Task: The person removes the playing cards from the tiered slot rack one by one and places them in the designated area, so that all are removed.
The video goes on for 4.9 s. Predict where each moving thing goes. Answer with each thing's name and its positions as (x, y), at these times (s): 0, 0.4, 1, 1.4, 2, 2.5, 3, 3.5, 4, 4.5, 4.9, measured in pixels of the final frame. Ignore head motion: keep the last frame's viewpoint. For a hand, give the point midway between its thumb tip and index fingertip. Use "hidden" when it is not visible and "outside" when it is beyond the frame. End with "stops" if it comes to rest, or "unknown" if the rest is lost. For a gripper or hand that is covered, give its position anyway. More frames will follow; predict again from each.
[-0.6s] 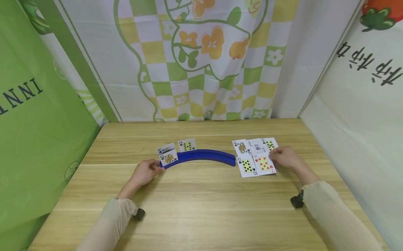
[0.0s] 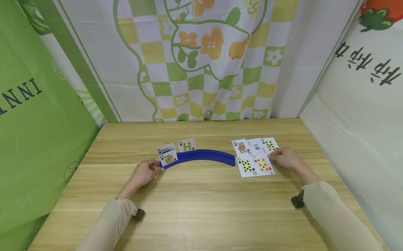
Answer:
right hand: (272, 157) (268, 152) (256, 148) (250, 147) (238, 146) (232, 145) (227, 144) (220, 143) (214, 143) (209, 143) (205, 143)

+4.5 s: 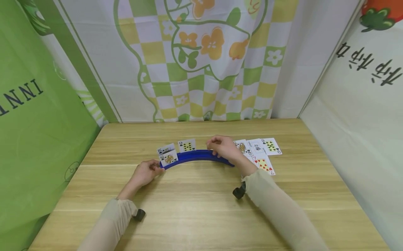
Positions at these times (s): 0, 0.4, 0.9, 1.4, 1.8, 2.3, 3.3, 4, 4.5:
nine of spades playing card: (188, 146) (188, 146) (188, 146) (188, 146) (188, 147) (191, 144) (204, 144) (216, 143) (223, 143)
right hand: (209, 143) (206, 143) (202, 141) (198, 140) (197, 141) (200, 136) (212, 134) (224, 133) (231, 133)

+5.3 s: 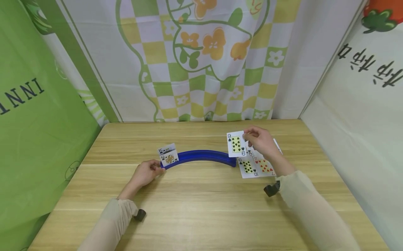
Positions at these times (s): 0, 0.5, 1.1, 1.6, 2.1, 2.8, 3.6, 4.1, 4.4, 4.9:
nine of spades playing card: (236, 144) (243, 145) (250, 146) (256, 147) (261, 149) (271, 152) (279, 159) (280, 163) stops
right hand: (245, 134) (252, 135) (259, 136) (264, 137) (270, 138) (279, 141) (286, 148) (287, 153) (287, 154) (284, 151)

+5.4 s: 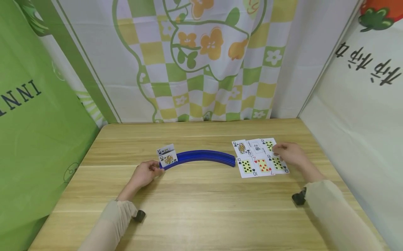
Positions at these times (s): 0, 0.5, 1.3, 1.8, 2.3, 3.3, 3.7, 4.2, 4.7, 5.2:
right hand: (275, 148) (264, 146) (247, 145) (238, 145) (230, 146) (209, 149) (203, 150) (199, 151) (194, 153) (189, 153)

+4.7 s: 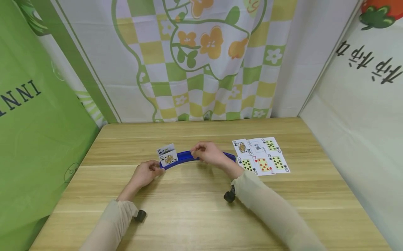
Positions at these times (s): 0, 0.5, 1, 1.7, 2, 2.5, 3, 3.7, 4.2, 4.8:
queen of spades playing card: (169, 159) (169, 159) (169, 159) (169, 159) (169, 159) (168, 160) (169, 160) (173, 158) (180, 159) (189, 158)
right hand: (195, 152) (190, 152) (185, 153) (181, 152) (179, 152) (178, 153) (178, 155) (182, 151) (187, 150) (196, 148)

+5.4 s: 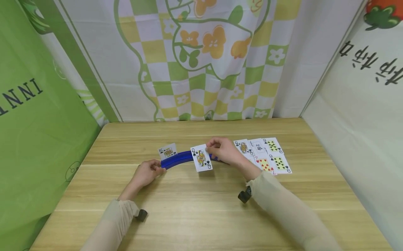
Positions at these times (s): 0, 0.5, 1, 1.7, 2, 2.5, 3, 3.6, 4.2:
queen of spades playing card: (201, 158) (209, 159) (217, 160) (229, 163) (234, 166) (242, 170) (250, 175) (252, 184) (253, 188)
right hand: (208, 148) (217, 149) (224, 150) (238, 154) (243, 156) (251, 159) (258, 164) (259, 173) (263, 180)

